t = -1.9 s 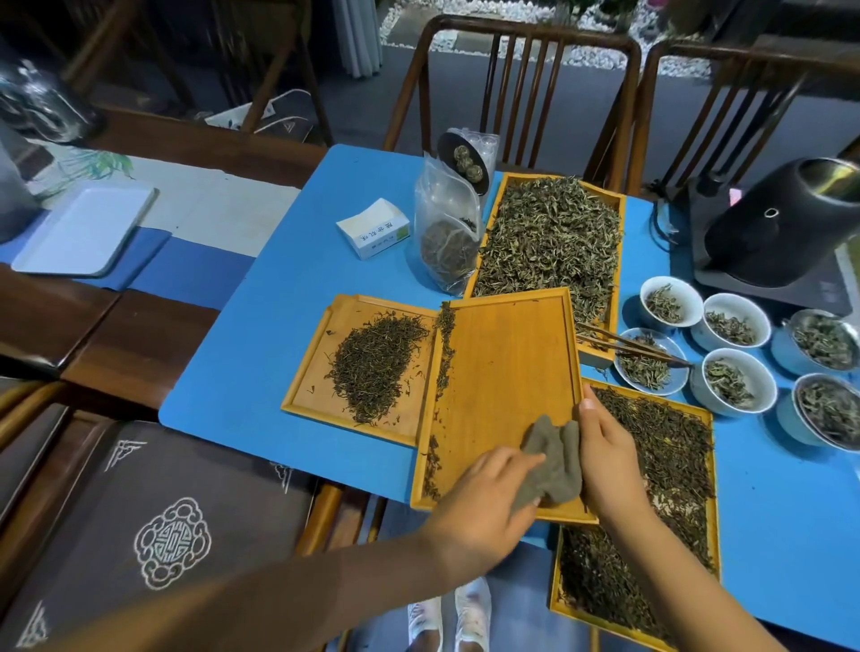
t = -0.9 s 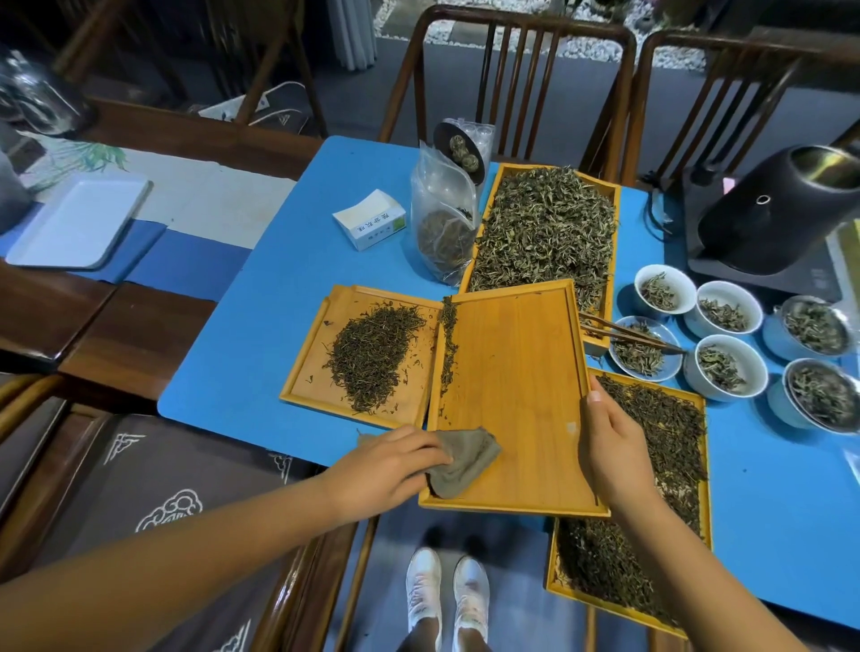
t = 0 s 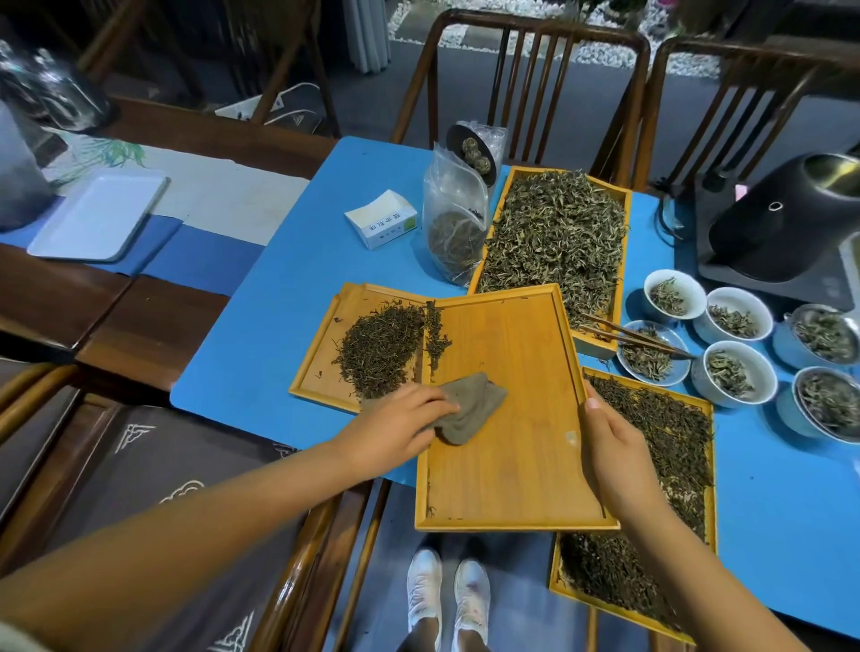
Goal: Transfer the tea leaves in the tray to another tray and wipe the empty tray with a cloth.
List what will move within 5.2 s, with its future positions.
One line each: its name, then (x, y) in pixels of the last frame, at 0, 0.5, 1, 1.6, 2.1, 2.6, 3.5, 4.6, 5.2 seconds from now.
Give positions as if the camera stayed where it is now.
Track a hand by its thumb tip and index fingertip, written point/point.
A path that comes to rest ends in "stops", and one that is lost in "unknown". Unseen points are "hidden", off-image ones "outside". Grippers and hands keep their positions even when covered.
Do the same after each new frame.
rectangular bamboo tray: (505, 403) (498, 421) (502, 415) (499, 415) (505, 410) (516, 412) (507, 433) (500, 434) (498, 432)
gray cloth: (464, 406) (430, 347) (428, 325) (422, 335) (441, 345) (413, 311) (394, 302) (492, 406) (488, 411)
left hand: (434, 421)/(457, 395) (403, 370)/(419, 345) (407, 347)/(415, 316) (404, 350)/(411, 327) (423, 362)/(436, 335) (397, 330)/(400, 302) (378, 322)/(377, 293) (471, 424)/(478, 391) (472, 433)/(480, 396)
right hand: (591, 397)/(576, 378) (582, 402)/(571, 382) (584, 397)/(576, 376) (577, 399)/(571, 374) (582, 396)/(575, 370) (594, 402)/(591, 375) (597, 436)/(585, 408) (556, 458)/(573, 435) (554, 466)/(567, 443)

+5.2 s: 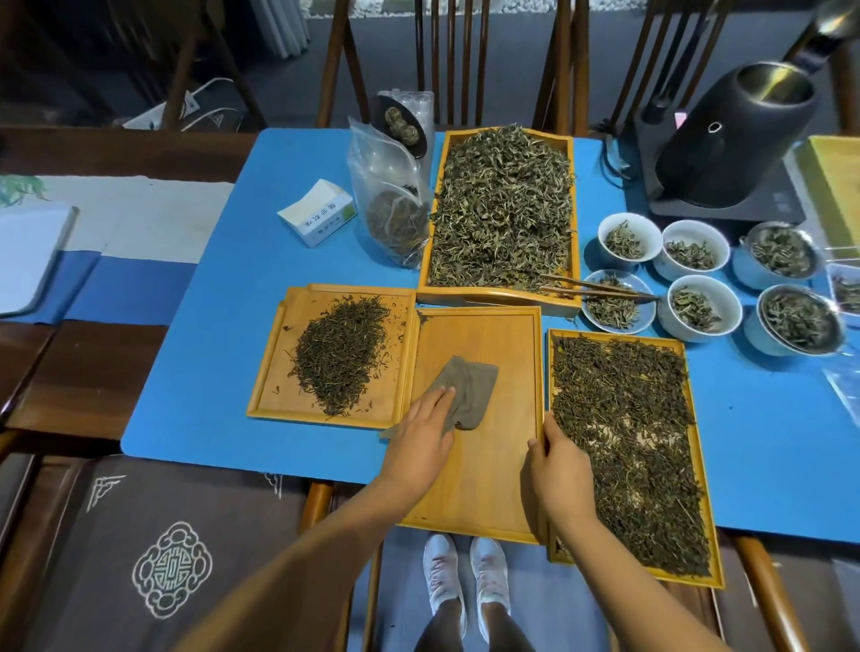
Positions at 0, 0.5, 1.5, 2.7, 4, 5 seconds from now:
rectangular bamboo tray: (474, 414) (471, 413) (512, 341) stops
rectangular bamboo tray: (629, 448) (629, 448) (640, 446) (675, 458) (469, 410) (410, 415)
left hand: (447, 420)/(449, 381) (447, 419)/(452, 379) (550, 417)/(550, 391) (578, 425)/(560, 404) (396, 376)/(372, 365) (458, 444)/(427, 363)
right hand: (536, 438)/(546, 411) (540, 438)/(545, 426) (665, 438)/(679, 409) (728, 465)/(703, 454) (544, 380)/(535, 361) (490, 376)/(479, 354)

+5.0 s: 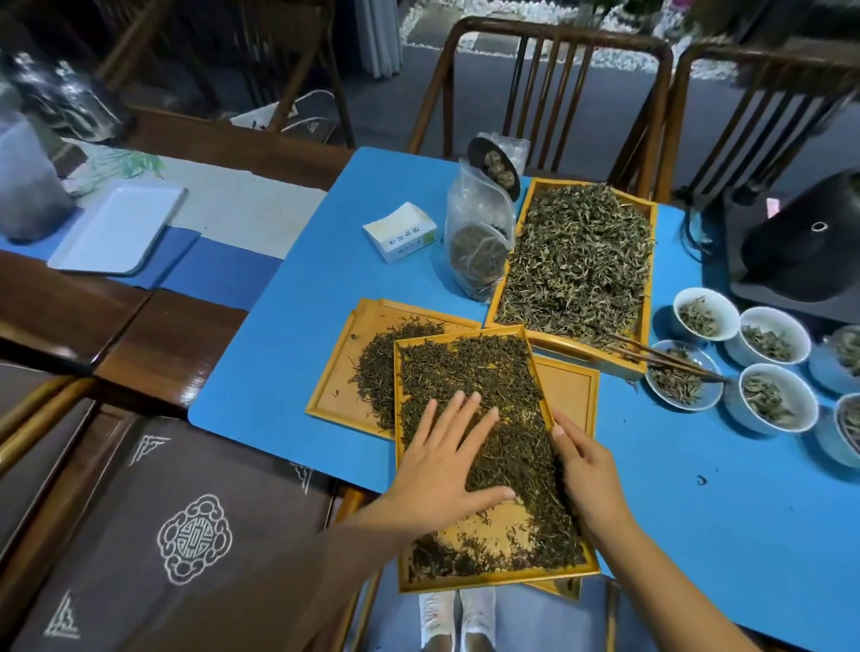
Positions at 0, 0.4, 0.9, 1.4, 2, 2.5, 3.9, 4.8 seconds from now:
rectangular bamboo tray: (482, 450) (481, 458) (475, 456) (472, 447) (483, 438) (482, 433) (490, 448) (502, 422)
left hand: (516, 487)/(498, 402) (502, 432)/(476, 363) (467, 382)/(450, 338) (434, 358)/(419, 328) (402, 343)/(390, 322) (409, 342)/(394, 323) (513, 355)/(507, 332) (434, 344)/(426, 323)
right hand: (552, 426)/(545, 402) (551, 425)/(537, 409) (539, 418)/(528, 394) (530, 409)/(520, 386) (544, 405)/(533, 382) (543, 398)/(534, 375) (557, 410)/(546, 385) (568, 391)/(555, 368)

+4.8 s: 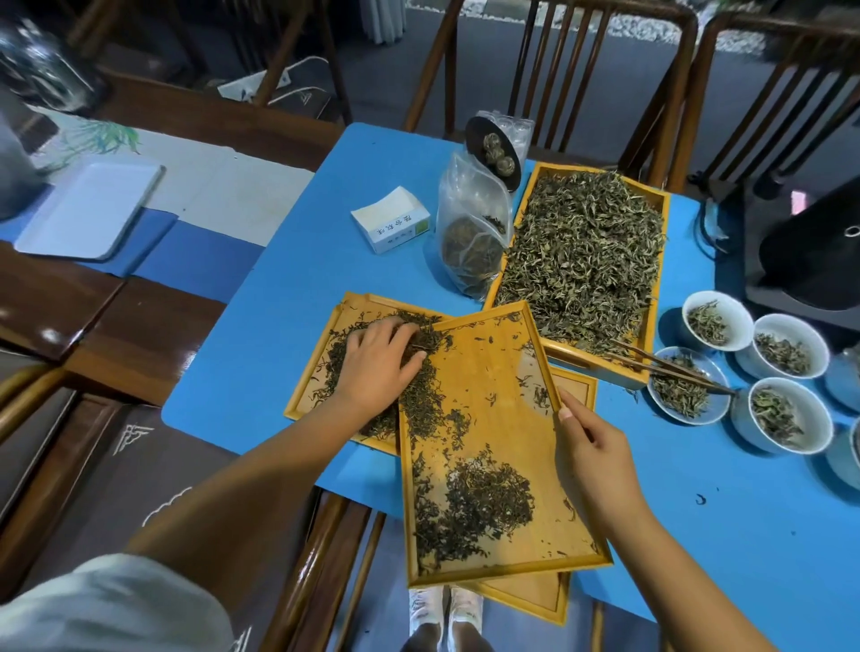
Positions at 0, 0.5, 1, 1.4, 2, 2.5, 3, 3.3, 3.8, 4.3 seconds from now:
rectangular bamboo tray: (488, 440) (482, 437) (476, 438) (468, 447) (469, 465) (493, 459) (485, 446) (478, 441) (474, 452) (476, 449)
left hand: (420, 348)/(413, 324) (498, 504)/(505, 450) (485, 520)/(499, 463) (451, 434)/(457, 385) (412, 352)/(402, 319) (401, 345)/(392, 331) (503, 464)/(501, 404) (536, 524)/(539, 452) (453, 383)/(443, 339) (408, 340)/(397, 309)
right hand: (561, 408)/(548, 383) (556, 407)/(542, 387) (552, 407)/(546, 382) (542, 413)/(536, 388) (543, 423)/(534, 395) (570, 421)/(561, 394) (562, 415)/(557, 388) (556, 412)/(550, 388) (551, 416)/(543, 389) (556, 413)/(544, 384)

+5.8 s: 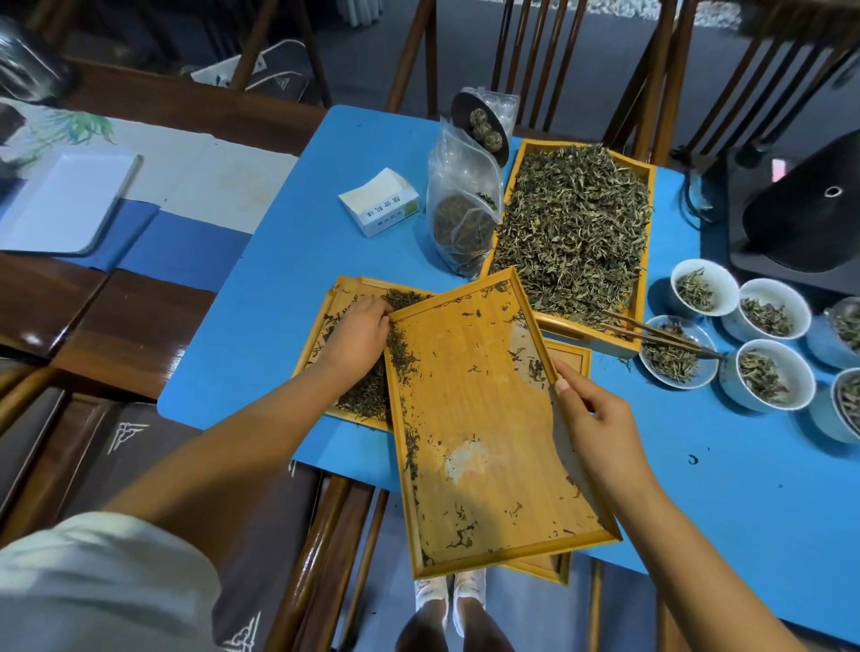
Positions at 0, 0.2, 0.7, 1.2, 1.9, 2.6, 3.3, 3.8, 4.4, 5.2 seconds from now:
rectangular bamboo tray: (484, 418) (483, 420) (499, 424) (585, 442) (665, 478) (569, 428) (480, 416) (486, 426) (484, 425) (492, 421)
gray cloth: hidden hidden hidden (452, 447) (522, 427) (509, 383) (547, 406) (457, 358) (562, 364) (552, 330)
left hand: (383, 316)/(387, 308) (375, 315)/(381, 313) (380, 310)/(378, 306) (448, 351)/(448, 342) (512, 439)/(529, 399) (502, 339)/(514, 292) (551, 425)/(549, 339) (468, 345)/(456, 288) (563, 362)/(551, 294) (544, 318)/(545, 261)
right hand: (559, 380)/(550, 353) (560, 383)/(552, 356) (581, 400)/(573, 374) (683, 439)/(677, 408) (783, 502)/(774, 470) (664, 421)/(656, 392) (564, 390)/(551, 362) (569, 407)/(562, 379) (574, 403)/(565, 370) (576, 396)/(572, 370)

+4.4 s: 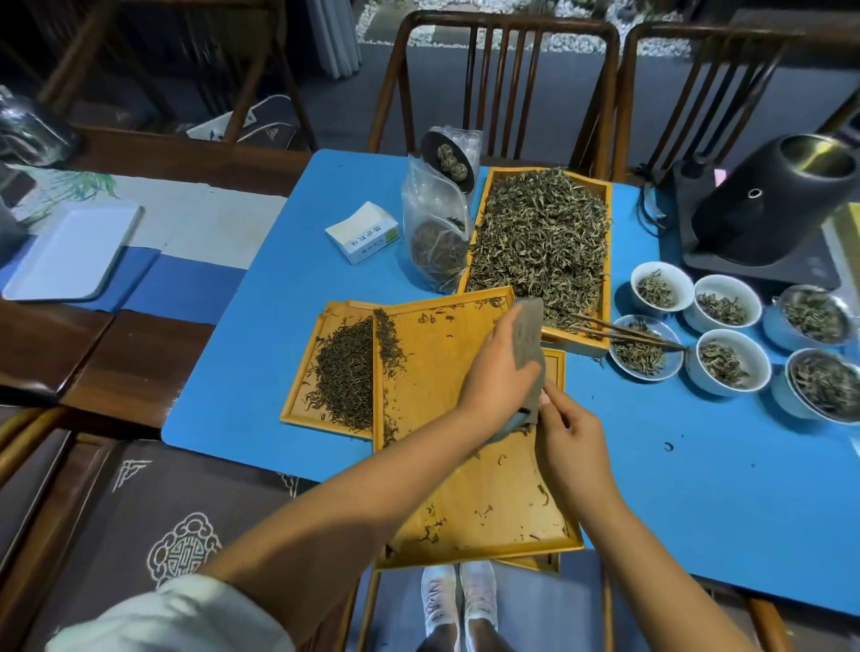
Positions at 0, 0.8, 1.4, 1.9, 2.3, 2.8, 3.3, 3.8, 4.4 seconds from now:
rectangular bamboo tray: (464, 422) (472, 419) (483, 411) (485, 406) (474, 395) (492, 397) (500, 400) (483, 418) (473, 441)
gray cloth: (527, 359) (514, 329) (430, 341) (497, 394) (545, 433) (444, 413) (462, 489) (434, 441) (401, 359)
left hand: (530, 359)/(514, 299) (509, 320)/(506, 270) (417, 336)/(427, 300) (493, 386)/(501, 337) (543, 455)/(542, 385) (446, 425)/(448, 364) (451, 504)/(481, 457) (422, 453)/(447, 420) (389, 376)/(402, 350)
right hand: (543, 395)/(532, 366) (545, 389)/(542, 367) (558, 387)/(553, 363) (560, 385)/(558, 366) (539, 386)/(538, 364) (571, 379)/(569, 357) (573, 379)/(569, 359) (554, 382)/(545, 359) (541, 397)/(534, 372)

